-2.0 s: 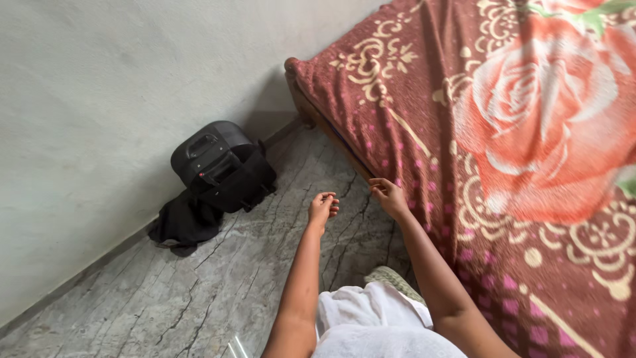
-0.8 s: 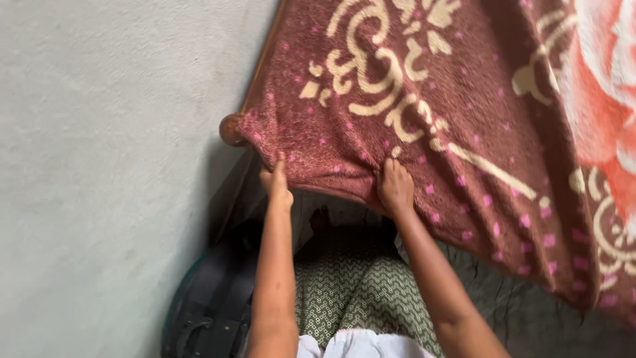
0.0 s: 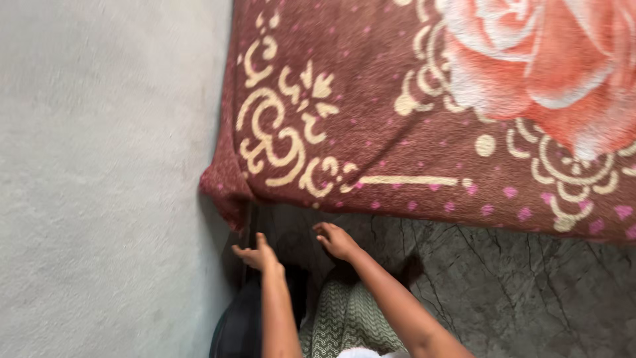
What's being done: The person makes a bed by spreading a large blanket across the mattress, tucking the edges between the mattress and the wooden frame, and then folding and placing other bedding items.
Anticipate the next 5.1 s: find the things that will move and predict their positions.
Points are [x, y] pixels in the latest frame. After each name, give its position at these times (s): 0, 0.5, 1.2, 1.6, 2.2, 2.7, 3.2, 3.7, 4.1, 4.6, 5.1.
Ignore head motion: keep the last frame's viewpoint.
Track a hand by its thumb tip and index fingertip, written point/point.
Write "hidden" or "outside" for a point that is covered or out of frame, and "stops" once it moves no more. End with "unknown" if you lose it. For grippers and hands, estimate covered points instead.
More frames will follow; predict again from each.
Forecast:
maroon rose-print blanket: [447, 104] [447, 104] [447, 104] [447, 104] outside outside outside outside outside outside outside
left hand: [261, 234]/[234, 247] [493, 257]/[481, 241] outside outside outside outside outside outside outside outside outside
right hand: [319, 238]/[316, 227] [557, 270]/[550, 259] outside outside outside outside outside outside outside outside outside

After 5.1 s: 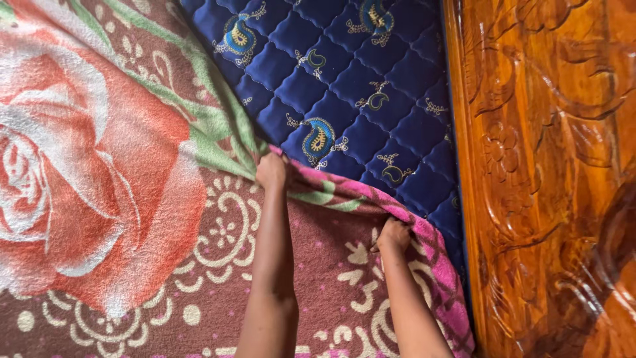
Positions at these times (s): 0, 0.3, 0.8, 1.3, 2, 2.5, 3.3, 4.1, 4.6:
maroon rose-print blanket: [174, 204] [204, 164] [261, 140] [223, 175] [200, 236] [217, 268] [262, 298] [253, 306] [241, 288]
left hand: [282, 160]/[274, 165] [362, 68]/[362, 63] [411, 129]/[419, 99] [344, 252]/[342, 228] [255, 339]/[239, 322] outside outside/[208, 351] outside outside
right hand: [375, 243]/[395, 216] [377, 221]/[396, 210] [401, 198]/[444, 165] [420, 179]/[455, 162] [368, 301]/[398, 283] [358, 350]/[397, 351] [382, 351]/[380, 343] outside [363, 356]/[376, 346]

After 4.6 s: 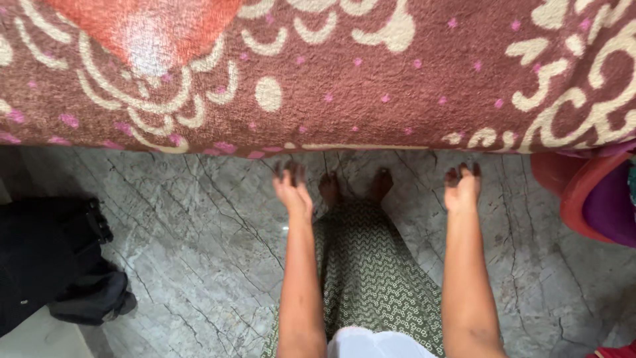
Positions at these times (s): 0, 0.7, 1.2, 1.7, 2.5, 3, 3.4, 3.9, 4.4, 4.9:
maroon rose-print blanket: [313, 72] [326, 49] [332, 43] [345, 57] outside [459, 9] [476, 10] outside outside outside
left hand: [286, 172]/[277, 164] [295, 154]/[318, 128] [301, 144]/[317, 127] [309, 132]/[324, 114] [466, 144]/[478, 146] [484, 132]/[497, 116] [496, 119]/[508, 104] [487, 128]/[497, 114] [406, 197]/[414, 185] outside/[69, 338]
right hand: [462, 163]/[474, 156] [467, 142]/[418, 122] [447, 137]/[417, 127] [436, 114]/[414, 95] [619, 176]/[582, 144] [620, 136]/[590, 115] [630, 100]/[605, 82] [608, 142]/[594, 124] [487, 156]/[465, 151] [128, 230]/[111, 242]

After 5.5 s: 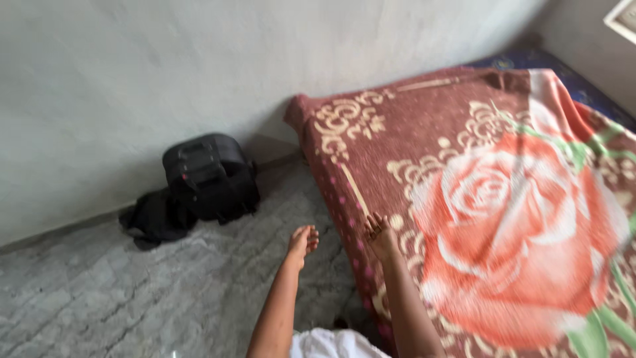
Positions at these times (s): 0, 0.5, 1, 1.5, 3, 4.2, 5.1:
maroon rose-print blanket: [487, 204] [487, 204] [487, 204] [379, 174] [365, 158] [362, 161] [373, 158]
left hand: [308, 225]/[315, 226] [276, 157]/[281, 160] [295, 137]/[292, 135] [299, 140]/[292, 129] [305, 115]/[314, 129] [325, 100]/[334, 110] [326, 142]/[334, 151]
right hand: [387, 215]/[374, 211] [350, 158]/[344, 159] [331, 153]/[327, 154] [313, 171]/[315, 174] [334, 165]/[334, 154] [336, 176]/[337, 169] [336, 203]/[338, 187]

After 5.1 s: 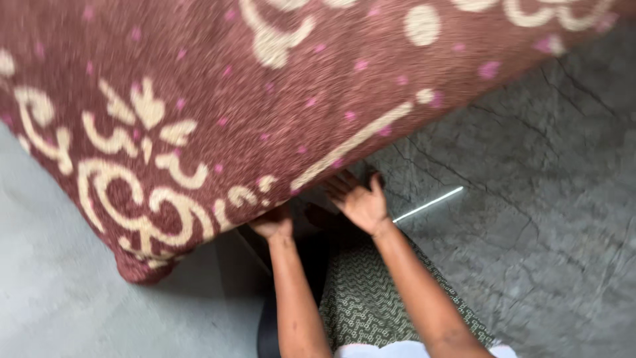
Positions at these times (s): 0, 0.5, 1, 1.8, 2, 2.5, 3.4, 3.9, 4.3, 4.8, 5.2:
maroon rose-print blanket: [248, 94] outside outside outside outside outside outside outside outside outside outside
left hand: [241, 205]/[251, 181] [378, 148]/[405, 129] [435, 100]/[450, 76] [476, 74]/[486, 58] [483, 69]/[494, 50] [570, 28]/[575, 8] outside outside outside outside outside
right hand: [377, 167]/[338, 165] [539, 129]/[495, 107] [596, 72]/[529, 61] [594, 57]/[555, 44] outside outside outside outside outside outside outside

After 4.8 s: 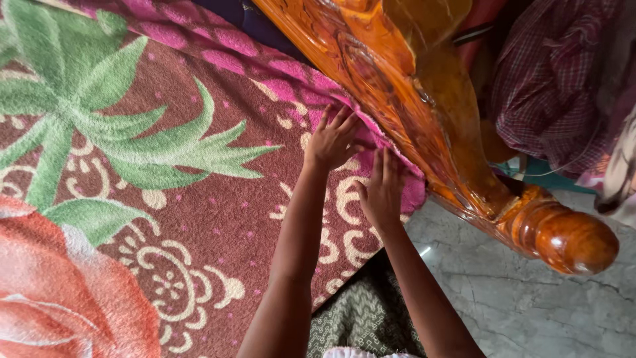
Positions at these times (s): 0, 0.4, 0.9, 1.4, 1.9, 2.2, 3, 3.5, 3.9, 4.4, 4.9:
maroon rose-print blanket: [174, 189] [168, 177] [166, 169] [143, 191] [104, 207] [88, 208] [116, 158] [117, 152] [118, 151] [132, 152] [127, 158]
left hand: [363, 146]/[361, 116] [351, 151]/[360, 120] [360, 129]/[366, 104] [338, 142]/[341, 117] [273, 145]/[242, 115] [247, 136]/[244, 118] [250, 13]/outside [252, 34]/[259, 5] [252, 11]/outside [269, 38]/[263, 14] [288, 44]/[285, 21]
right hand: [358, 176]/[378, 151] [350, 149]/[387, 126] [348, 164]/[383, 134] [366, 167]/[402, 150] [244, 50]/[236, 33] [224, 21]/[236, 22] [230, 53]/[236, 12] [248, 54]/[282, 22] [256, 80]/[270, 37] [275, 85]/[309, 58] [275, 91]/[294, 54]

